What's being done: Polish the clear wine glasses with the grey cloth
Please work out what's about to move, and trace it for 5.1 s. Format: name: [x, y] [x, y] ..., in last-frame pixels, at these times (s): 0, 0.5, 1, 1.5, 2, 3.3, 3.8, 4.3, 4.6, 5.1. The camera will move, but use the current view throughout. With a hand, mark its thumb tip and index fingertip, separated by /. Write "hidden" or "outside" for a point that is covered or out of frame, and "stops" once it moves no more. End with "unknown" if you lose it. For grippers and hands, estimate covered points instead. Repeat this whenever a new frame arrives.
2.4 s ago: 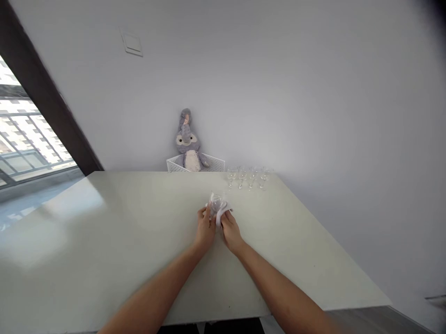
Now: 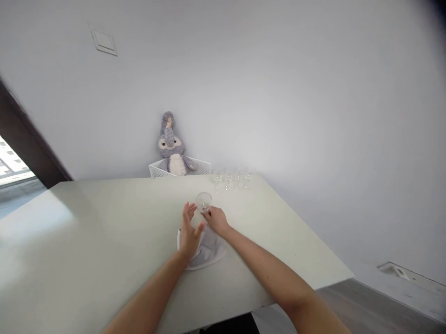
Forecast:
grey cloth: [205, 250] [205, 250] [205, 250] [198, 250] [272, 211] [186, 187] [108, 222] [177, 280] [214, 276] [239, 219]
clear wine glass: [203, 204] [206, 180] stops
left hand: [203, 220]/[189, 204] [194, 214]/[189, 206] [193, 214]/[189, 207] [183, 211]/[177, 204] [173, 221]/[166, 211] [168, 308]/[172, 304] [162, 316]/[169, 308] [159, 283]/[166, 262] [191, 279]/[199, 262] [172, 265]/[178, 257]
right hand: [203, 212]/[203, 215] [204, 188]/[204, 190] [206, 186]/[206, 188] [213, 257]/[203, 254] [278, 228]/[278, 228] [178, 201]/[181, 192] [101, 254]/[101, 238] [212, 298]/[194, 279] [229, 269]/[218, 264] [229, 216]/[226, 208]

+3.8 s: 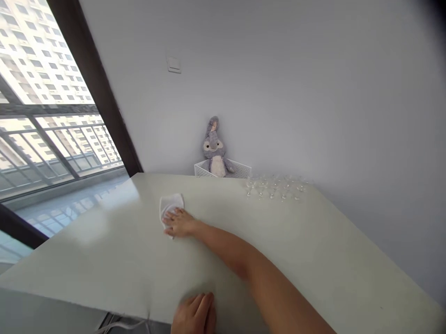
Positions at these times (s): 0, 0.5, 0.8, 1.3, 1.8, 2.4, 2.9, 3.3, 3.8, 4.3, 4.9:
grey cloth: [171, 209] [235, 280] [276, 291] [295, 234] [303, 247] [297, 235] [299, 235] [312, 239] stops
clear wine glass: [250, 186] [250, 186] [250, 186] [250, 186] [250, 186] [248, 181] [212, 181] [189, 183] stops
clear wine glass: [262, 186] [262, 186] [262, 186] [262, 186] [262, 186] [262, 186] [262, 186] [262, 186] [262, 186] [260, 185] [191, 190]
left hand: [211, 304]/[216, 300] [208, 274]/[213, 256] [237, 281]/[245, 267] [220, 261]/[224, 255] [244, 222]/[246, 219] [250, 185]/[248, 185] [217, 189]/[215, 187] [195, 190]/[192, 187] [256, 193]/[249, 185] [262, 189]/[256, 184] [200, 201]/[198, 197]
right hand: [164, 233]/[164, 220] [260, 309]/[241, 282] [281, 287]/[267, 276] [276, 227]/[272, 216] [275, 233]/[276, 225] [256, 231]/[253, 221] [257, 231]/[253, 221] [257, 230]/[253, 221] [253, 244]/[246, 231] [255, 241]/[247, 228] [270, 226]/[267, 218]

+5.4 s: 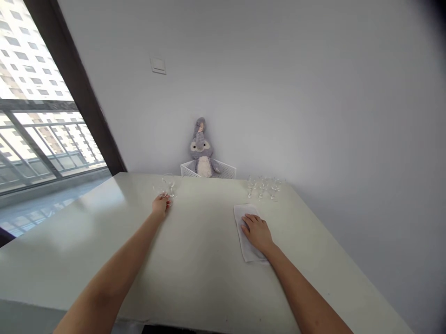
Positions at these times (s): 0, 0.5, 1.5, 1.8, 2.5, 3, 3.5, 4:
clear wine glass: [251, 186] [251, 186] [226, 187] [196, 197] [156, 198] stops
clear wine glass: [262, 187] [262, 187] [262, 187] [262, 187] [262, 187] [263, 188] [229, 193] [146, 215]
right hand: [244, 225]/[243, 218] [242, 227]/[240, 220] [237, 229]/[234, 225] [238, 230]/[233, 225] [244, 229]/[244, 235] [260, 194]/[265, 189] [229, 199]/[228, 197] unknown

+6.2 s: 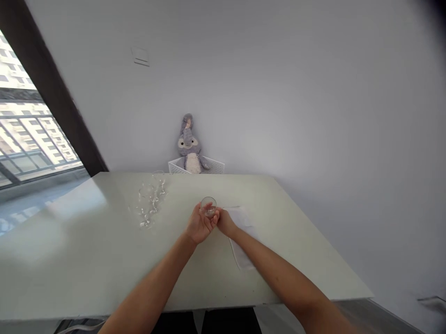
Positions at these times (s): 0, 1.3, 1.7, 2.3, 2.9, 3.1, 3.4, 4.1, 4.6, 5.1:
grey cloth: [242, 238] [224, 229] [215, 230] [218, 223] [219, 225] [216, 224] [218, 227] [219, 224] [228, 226] [222, 207]
clear wine glass: [208, 208] [204, 206] [211, 210] [210, 211] [214, 209] [211, 212] [214, 209] [213, 212] [223, 214] [216, 211]
left hand: [202, 201]/[211, 203] [206, 205]/[206, 199] [216, 214]/[217, 205] [210, 207]/[216, 206] [216, 214]/[219, 203] [212, 209]/[217, 208] [218, 216]/[221, 204] [217, 214]/[217, 205] [215, 218]/[216, 212] [206, 212]/[205, 213]
right hand: [212, 212]/[209, 210] [224, 208]/[220, 206] [215, 222]/[212, 220] [215, 223]/[211, 220] [223, 214]/[219, 220] [213, 225]/[212, 225] [225, 211]/[221, 221] [216, 220]/[214, 224] [227, 219]/[224, 221] [218, 226]/[215, 210]

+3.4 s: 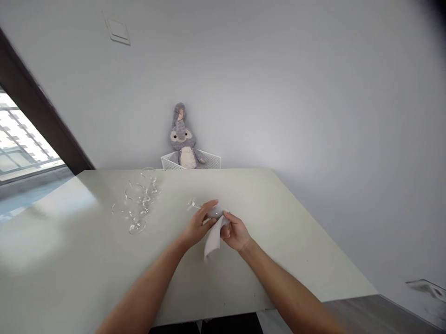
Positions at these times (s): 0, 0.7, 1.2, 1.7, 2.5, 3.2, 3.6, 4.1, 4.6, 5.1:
grey cloth: [215, 231] [216, 227] [226, 230] [219, 209] [222, 209] [213, 229] [212, 234] [219, 211] [220, 211] [214, 215]
clear wine glass: [210, 211] [210, 214] [221, 215] [212, 212] [218, 206] [205, 213] [204, 212] [205, 207] [211, 220] [205, 216]
left hand: [215, 218]/[217, 204] [213, 215]/[214, 204] [211, 219]/[212, 212] [202, 212]/[200, 213] [213, 216]/[215, 206] [211, 211]/[210, 204] [207, 212]/[211, 206] [208, 210]/[202, 201] [222, 228]/[209, 208] [214, 220]/[196, 205]
right hand: [223, 212]/[218, 223] [213, 222]/[210, 225] [225, 221]/[221, 223] [214, 228]/[211, 211] [229, 208]/[221, 204] [214, 226]/[212, 223] [214, 232]/[209, 227] [220, 220]/[218, 204] [221, 214]/[218, 212] [215, 219]/[211, 220]

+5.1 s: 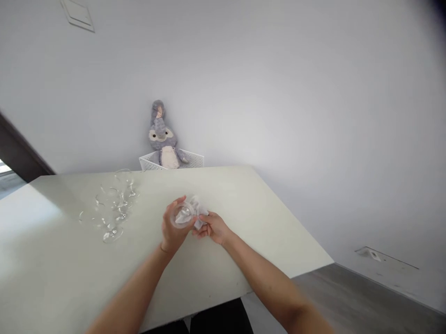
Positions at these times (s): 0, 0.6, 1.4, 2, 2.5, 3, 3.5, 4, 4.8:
grey cloth: [196, 212] [175, 234] [175, 234] [175, 239] [198, 221] [202, 219] [206, 216] [206, 221] [203, 228]
clear wine glass: [98, 223] [98, 223] [98, 223] [98, 223] [101, 226] [135, 214] [189, 203] [187, 206] [193, 206]
clear wine glass: [186, 214] [194, 215] [222, 188] [235, 175] stops
left hand: [196, 218]/[177, 204] [203, 221]/[187, 201] [193, 212]/[192, 205] [124, 226]/[117, 224] [83, 238]/[97, 235] [124, 213]/[127, 212] [193, 203]/[190, 197] [186, 204]/[185, 200] [199, 214]/[197, 200]

